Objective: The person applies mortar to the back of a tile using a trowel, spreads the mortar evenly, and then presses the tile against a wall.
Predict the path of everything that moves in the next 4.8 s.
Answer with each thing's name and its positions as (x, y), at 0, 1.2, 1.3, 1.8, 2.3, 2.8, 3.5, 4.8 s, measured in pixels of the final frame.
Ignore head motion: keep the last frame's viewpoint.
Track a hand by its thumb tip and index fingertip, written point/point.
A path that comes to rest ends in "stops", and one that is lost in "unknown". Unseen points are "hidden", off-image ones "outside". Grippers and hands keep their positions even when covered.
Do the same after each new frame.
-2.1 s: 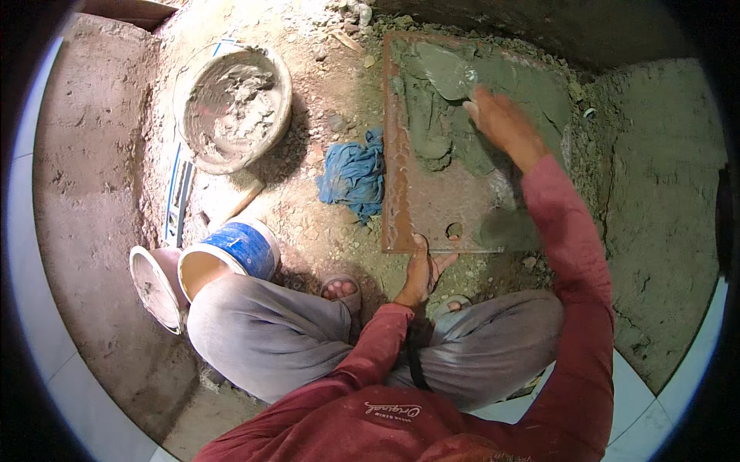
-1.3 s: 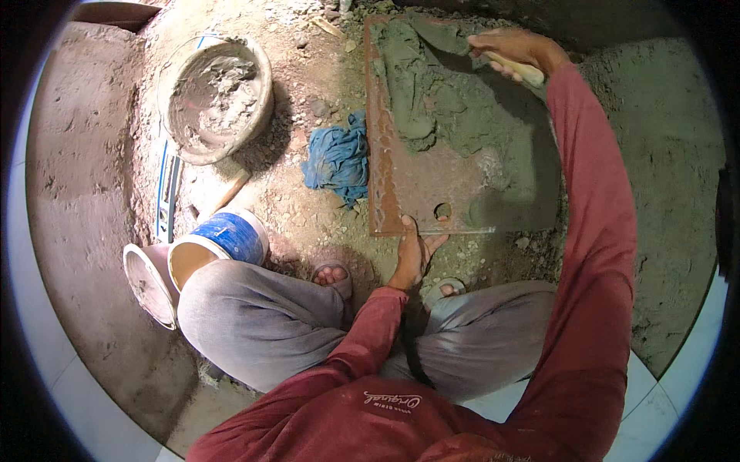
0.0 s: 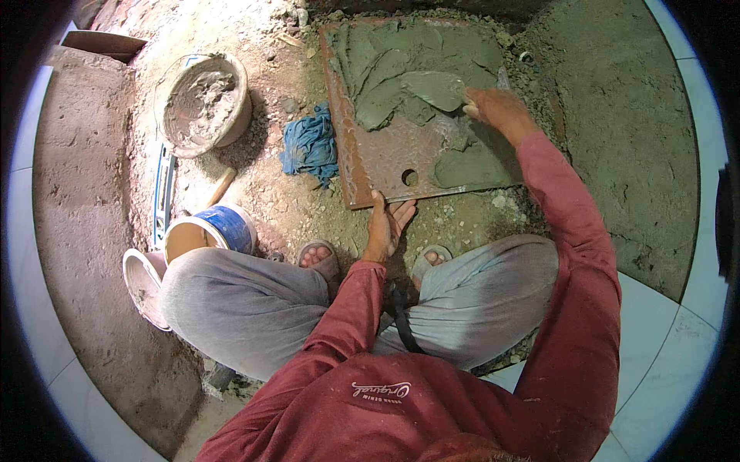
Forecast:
steel trowel with pale yellow handle: (449, 94) (504, 119) (500, 106) (475, 175) (484, 141) (480, 210) (485, 216) (425, 79)
large square tile with round hole: (419, 106) (418, 107) (415, 105) (420, 115) (417, 114) (421, 115) (427, 111) (387, 95)
left hand: (373, 191)/(397, 189) (374, 192)/(396, 191) (371, 192)/(393, 192) (373, 193)/(394, 192) (372, 190)/(395, 190) (344, 195)/(366, 184) (345, 195)/(369, 183) (173, 136)/(177, 136)
right hand: (468, 109)/(472, 96) (510, 120)/(498, 128) (501, 106)/(492, 116) (502, 185)/(498, 197) (504, 161)/(510, 146) (497, 232)/(497, 223) (509, 249)/(512, 238) (464, 106)/(473, 93)

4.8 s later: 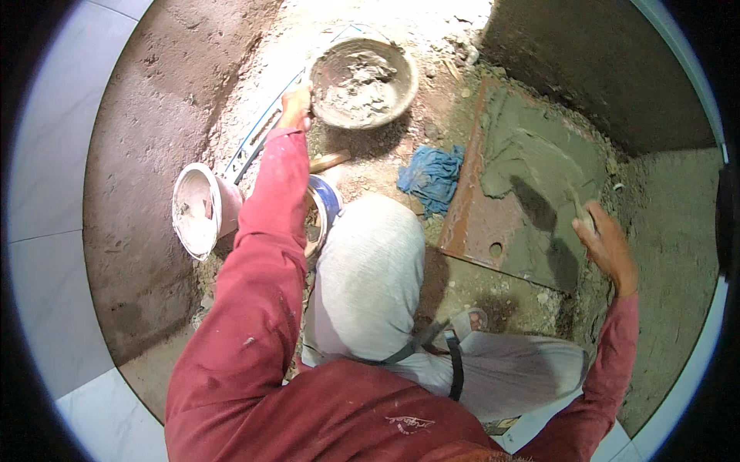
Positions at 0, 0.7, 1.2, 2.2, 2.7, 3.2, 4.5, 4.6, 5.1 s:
steel trowel with pale yellow handle: (562, 185) (400, 97) (420, 83) (399, 133) (398, 114) (498, 251) (470, 99) (467, 84) (386, 66)
mortar-caked bucket with wire handle: (362, 83) (381, 88) (403, 88) (406, 94) (386, 95) (363, 80) (365, 82) (381, 82) (391, 84)
left hand: (311, 84)/(314, 87) (337, 86)/(333, 77) (363, 83)/(350, 73) (358, 96)/(356, 80) (333, 94)/(338, 93) (310, 82)/(308, 77) (315, 65)/(308, 75) (332, 56)/(325, 64) (364, 46)/(362, 52)
right hand: (579, 224)/(586, 215) (436, 103)/(431, 99) (439, 111)/(440, 107) (404, 132)/(402, 149) (404, 126)/(397, 134) (472, 283)/(490, 271) (502, 148)/(511, 133) (494, 127)/(503, 114) (410, 87)/(410, 90)

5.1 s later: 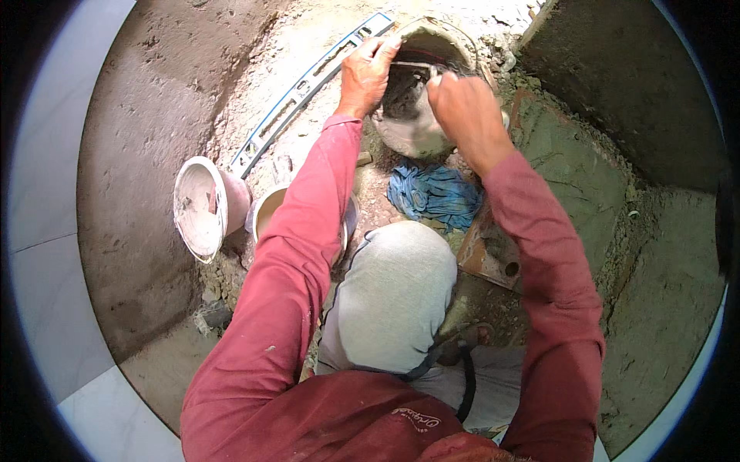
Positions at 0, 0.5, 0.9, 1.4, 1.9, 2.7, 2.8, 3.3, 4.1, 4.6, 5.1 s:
steel trowel with pale yellow handle: (421, 68) (460, 95) (430, 119) (426, 140) (453, 133) (546, 235) (557, 234) (573, 251) (552, 247) (569, 197) (552, 251)
large square tile with round hole: (555, 191) (555, 191) (555, 191) (555, 191) (555, 191) (555, 191) (552, 207) stops
mortar-caked bucket with wire handle: (424, 89) (417, 89) (424, 94) (435, 105) (421, 94) (404, 91) stops
left hand: (398, 42)/(393, 47) (395, 42)/(390, 46) (408, 51)/(399, 51) (420, 72)/(415, 65) (365, 51)/(368, 52) (464, 241)/(450, 245) (457, 231)/(446, 238) (454, 230)/(463, 241) (477, 231)/(503, 222) (474, 230)/(511, 228) (475, 230)/(508, 227)
right hand: (447, 96)/(445, 99) (488, 110)/(497, 115) (456, 139)/(457, 141) (428, 164)/(432, 151) (472, 167)/(468, 169) (550, 271)/(560, 261) (557, 272)/(568, 259) (583, 272)/(584, 262) (581, 270)/(577, 261) (586, 223)/(588, 215) (569, 287)/(569, 274)

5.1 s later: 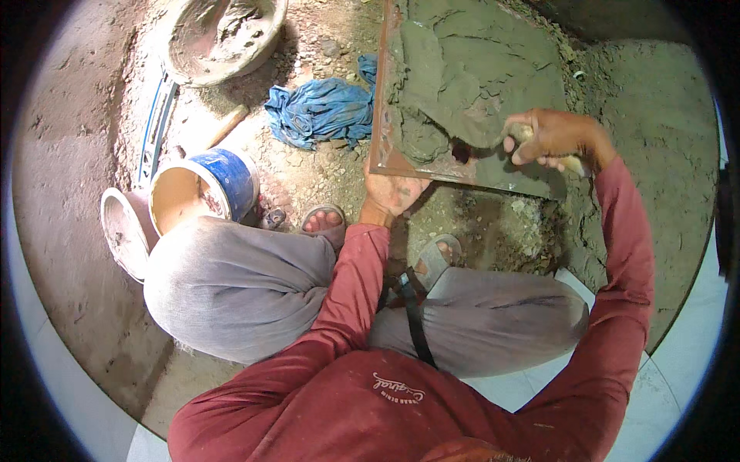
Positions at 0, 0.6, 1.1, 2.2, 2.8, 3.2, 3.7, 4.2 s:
steel trowel with pale yellow handle: (480, 125) (467, 173) (524, 157) (482, 157) (521, 169) (518, 153) (485, 189) (516, 197)
large square tile with round hole: (472, 90) (478, 92) (479, 89) (477, 87) (477, 90) (478, 88) (485, 97) (488, 95)
left hand: (376, 134)/(417, 118) (381, 134)/(417, 121) (378, 134)/(411, 120) (381, 134)/(413, 119) (382, 132)/(411, 119) (382, 131)/(412, 119) (391, 130)/(428, 122) (396, 135)/(430, 126)
right hand: (518, 161)/(514, 147) (518, 206)/(513, 183) (540, 189)/(546, 168) (536, 199)/(530, 179) (544, 205)/(552, 188) (549, 194)/(550, 175) (502, 234)/(514, 221) (528, 246)/(538, 222)

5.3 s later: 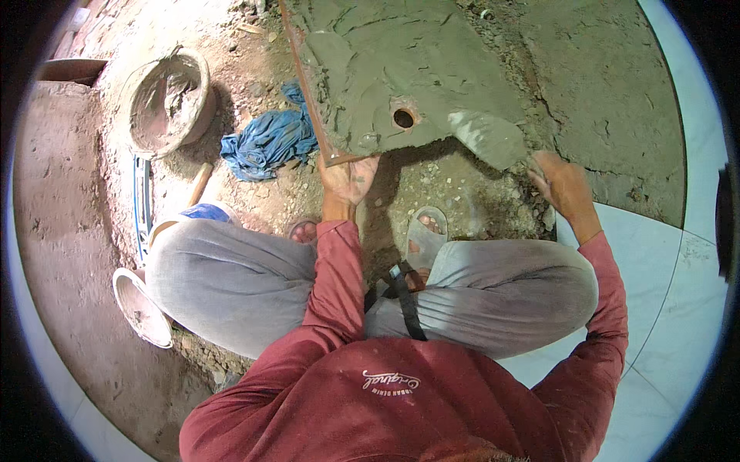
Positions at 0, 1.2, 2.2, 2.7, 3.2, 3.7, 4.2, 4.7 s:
steel trowel with pale yellow handle: (499, 142) (447, 94) (375, 36) (391, 18) (445, 13) (457, 37) (410, 27) (479, 85)
large square tile with round hole: (395, 69) (396, 70) (391, 78) (379, 80) (381, 80) stops
left hand: (327, 134)/(351, 114) (334, 139)/(356, 120) (337, 156)/(356, 139) (334, 161)/(358, 145) unknown
right hand: (530, 178)/(534, 161) (480, 112)/(481, 93) (381, 41)/(390, 55) (426, 34)/(424, 29) (459, 27)/(467, 21) (463, 40)/(462, 55) (416, 33)/(418, 46) (501, 101)/(510, 91)

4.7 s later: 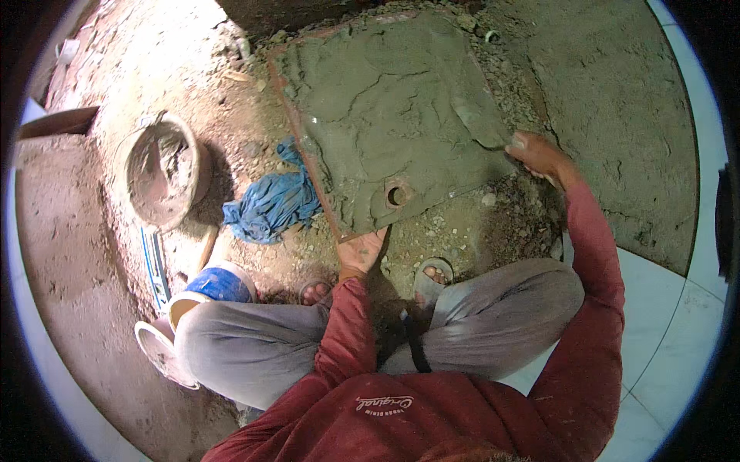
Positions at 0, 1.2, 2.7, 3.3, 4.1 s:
steel trowel with pale yellow handle: (486, 127) (178, 119) (215, 174) (195, 184) (470, 95)
mortar-caked bucket with wire handle: (165, 171) (177, 157) (186, 150) (177, 162) (175, 158)
left hand: (342, 218)/(361, 202) (131, 173)/(132, 165) (146, 159)/(144, 152) (130, 182)/(132, 169) (213, 262)/(218, 230)
right hand: (508, 147)/(518, 130) (205, 112)/(211, 111) (239, 170)/(245, 171) (204, 176)/(217, 185) (482, 132)/(490, 111)

